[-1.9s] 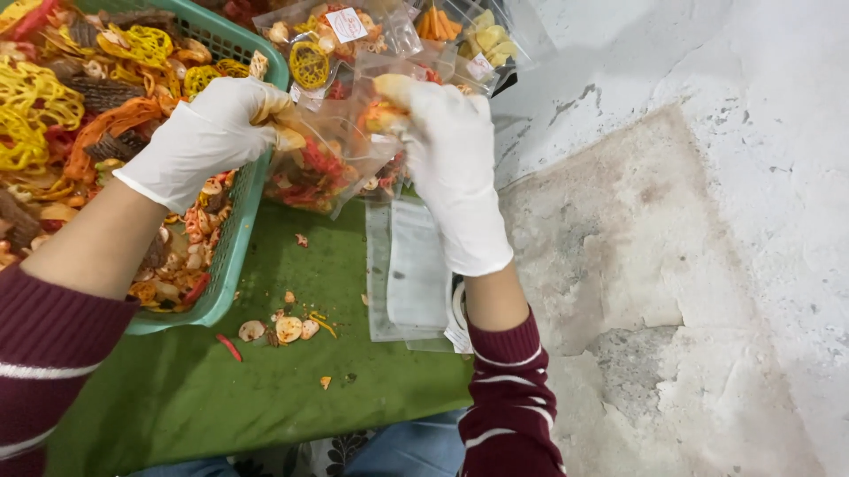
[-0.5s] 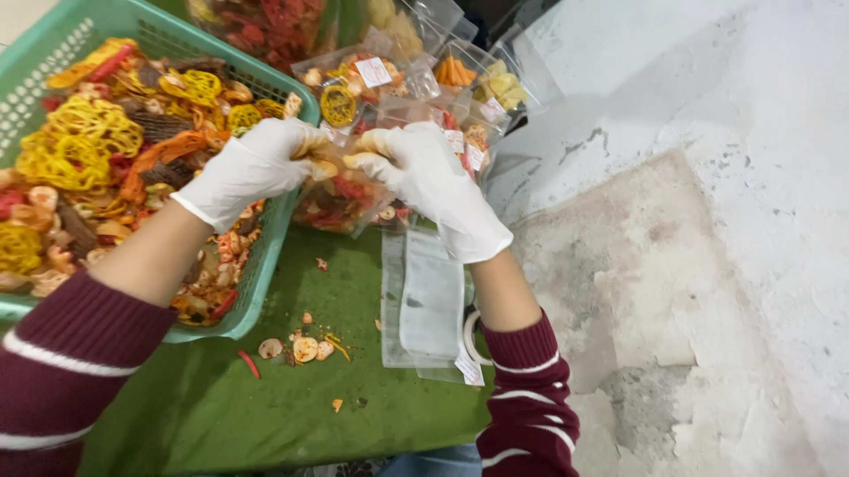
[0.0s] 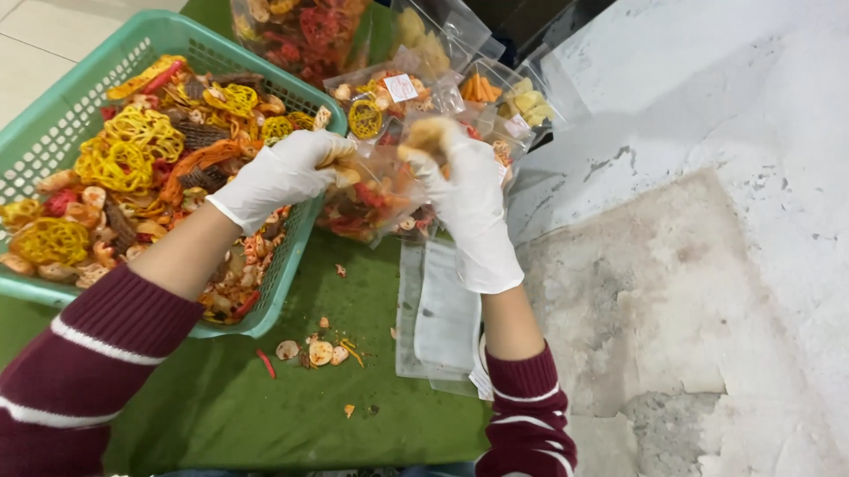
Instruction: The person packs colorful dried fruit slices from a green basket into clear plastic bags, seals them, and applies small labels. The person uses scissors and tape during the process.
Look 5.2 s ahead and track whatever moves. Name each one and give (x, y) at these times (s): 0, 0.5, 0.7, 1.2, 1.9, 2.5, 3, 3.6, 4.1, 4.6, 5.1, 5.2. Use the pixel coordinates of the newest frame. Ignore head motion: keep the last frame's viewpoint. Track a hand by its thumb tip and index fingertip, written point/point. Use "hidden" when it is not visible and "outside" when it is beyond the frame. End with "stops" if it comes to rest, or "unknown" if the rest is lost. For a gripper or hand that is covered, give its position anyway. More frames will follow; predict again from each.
clear zip bag of red and orange snacks: (369, 195) (371, 198) (369, 202) (373, 201) (368, 195) (370, 213) (360, 212) (355, 196) (374, 205) stops
left hand: (354, 186)/(355, 179) (347, 172)/(355, 170) (350, 179)/(377, 186) (363, 188)/(365, 182) (365, 188)/(365, 165) (381, 174)/(383, 176) (366, 163)/(361, 169) (342, 139)/(330, 147) (374, 172)/(377, 169) (362, 166)/(363, 174) stops
right hand: (399, 162)/(416, 136) (415, 200)/(416, 199) (403, 200)/(405, 201) (409, 198)/(412, 200) (411, 197)/(413, 197) (413, 191)/(414, 184) (390, 204)/(395, 199) (378, 226)/(380, 225) (439, 189)/(443, 156) (457, 150)/(416, 105) (399, 160)/(382, 138) (409, 142)/(387, 135)

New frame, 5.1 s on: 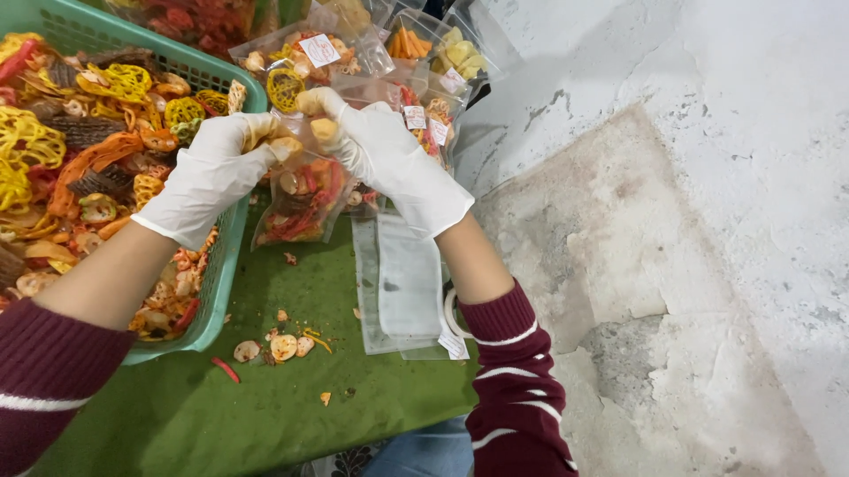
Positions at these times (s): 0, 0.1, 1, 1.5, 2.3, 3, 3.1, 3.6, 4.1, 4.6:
clear zip bag of red and orange snacks: (305, 188) (305, 187) (305, 184) (310, 179) (315, 189) (308, 194) (305, 192) (304, 199) (298, 204) (292, 210)
left hand: (290, 143)/(295, 158) (290, 141)/(293, 155) (289, 142)/(292, 150) (292, 147)/(298, 137) (295, 149)/(296, 155) stops
right hand: (325, 132)/(305, 108) (333, 110)/(310, 105) (367, 135)/(342, 134) (368, 136)/(364, 116) (374, 159)/(359, 151) (343, 154)/(337, 155) (344, 160)/(340, 168) (336, 189)/(328, 191) (321, 205)/(308, 202) (318, 215)/(307, 210)

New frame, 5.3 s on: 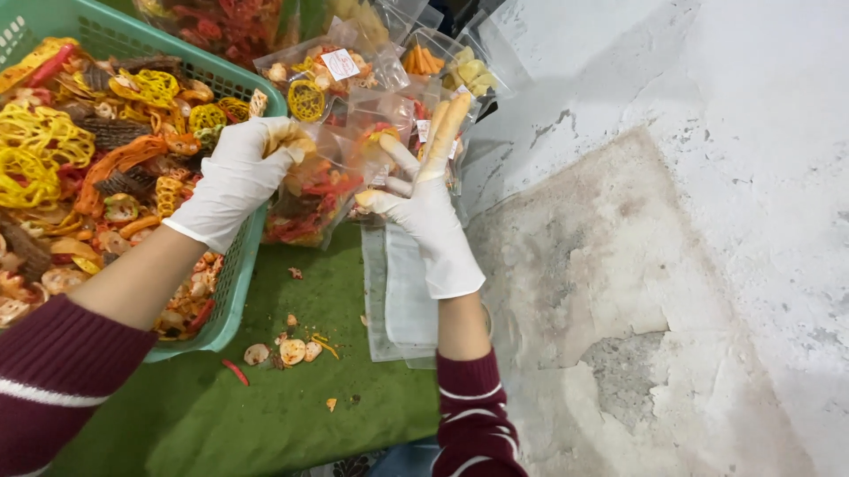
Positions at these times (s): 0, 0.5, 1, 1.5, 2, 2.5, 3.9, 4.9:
left hand: (297, 150)/(308, 151) (298, 141)/(305, 145) (300, 136)/(305, 145) (329, 168)/(328, 151) (323, 168)/(323, 155) (326, 163)/(334, 161) (327, 155)/(330, 154) (310, 151)/(301, 148)
right hand: (359, 191)/(458, 105) (362, 167)/(368, 152) (353, 172)/(381, 130) (343, 165)/(350, 154) (336, 166)/(343, 155) (335, 168)/(345, 157) (354, 173)/(364, 164) (343, 168)/(353, 157)

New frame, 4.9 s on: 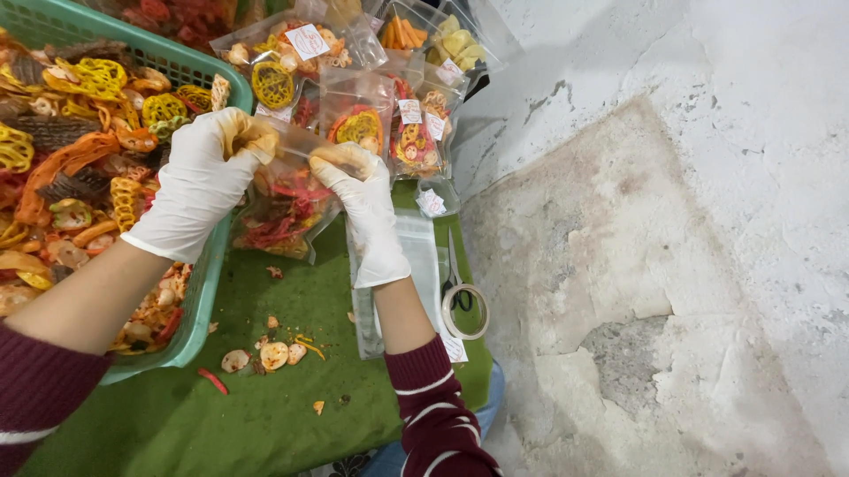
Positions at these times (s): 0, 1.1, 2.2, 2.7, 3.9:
left hand: (276, 143)/(265, 141) (302, 160)/(297, 145) (311, 183)/(306, 153) (313, 183)/(307, 160) (305, 186)/(308, 165)
right hand: (311, 161)/(321, 148) (302, 166)/(311, 152) (320, 173)/(330, 157) (315, 176)/(325, 157) (319, 183)/(320, 156)

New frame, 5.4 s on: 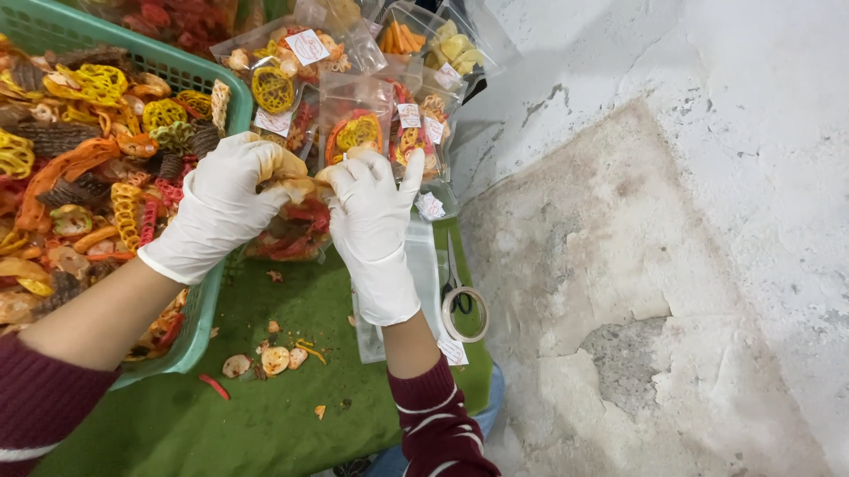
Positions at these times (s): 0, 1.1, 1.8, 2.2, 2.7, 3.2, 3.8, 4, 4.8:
clear zip bag of red and orange snacks: (295, 219) (299, 220) (300, 220) (303, 215) (306, 201) (306, 206) (307, 200) stops
left hand: (311, 191)/(301, 181) (322, 198)/(316, 187) (318, 201)/(314, 182) (314, 194)/(312, 174) (289, 168)/(286, 171) (289, 176)/(291, 177) (291, 172)/(301, 165) (293, 166)/(297, 157) (285, 168)/(291, 159)
right hand: (331, 189)/(330, 185) (329, 188)/(328, 185) (346, 184)/(331, 182) (352, 182)/(353, 180) (348, 180)/(350, 155) (365, 189)/(344, 167) (349, 176)/(357, 147) (352, 176)/(355, 157) (342, 173)/(342, 162)

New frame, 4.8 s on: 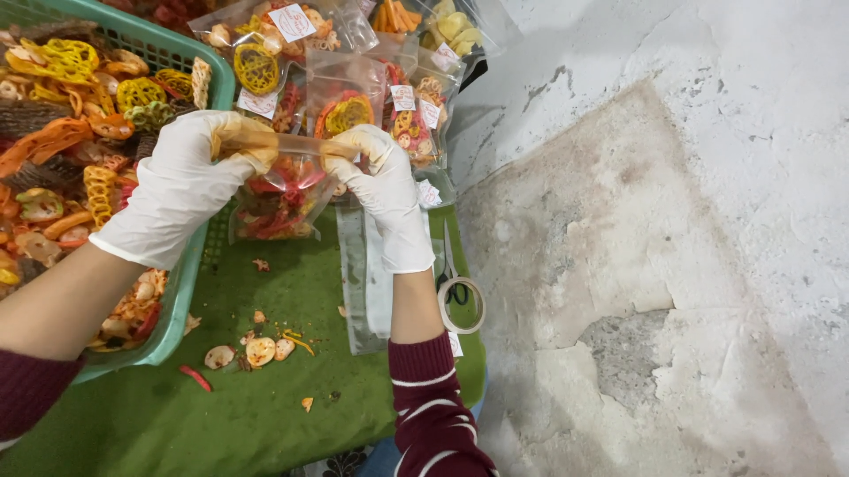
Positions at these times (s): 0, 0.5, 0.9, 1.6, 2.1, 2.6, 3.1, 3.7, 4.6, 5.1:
small white paper label: (428, 193) (428, 193) (428, 193) (428, 193) (428, 193) (428, 193) (428, 193) (428, 193) (427, 186) (435, 174)
left hand: (268, 155)/(275, 146) (275, 161)/(287, 154) (286, 159)/(290, 146) (269, 134)/(271, 124) (246, 143)/(261, 129) (256, 140)/(262, 128) (257, 135)/(261, 135) stops
right hand: (329, 160)/(328, 149) (303, 162)/(306, 155) (301, 163)/(312, 151) (328, 146)/(338, 140) (332, 153)/(343, 132) (450, 181)/(442, 173) (433, 198)/(431, 190) (439, 190)/(436, 184) (441, 185)/(433, 181) (448, 180)/(451, 170)

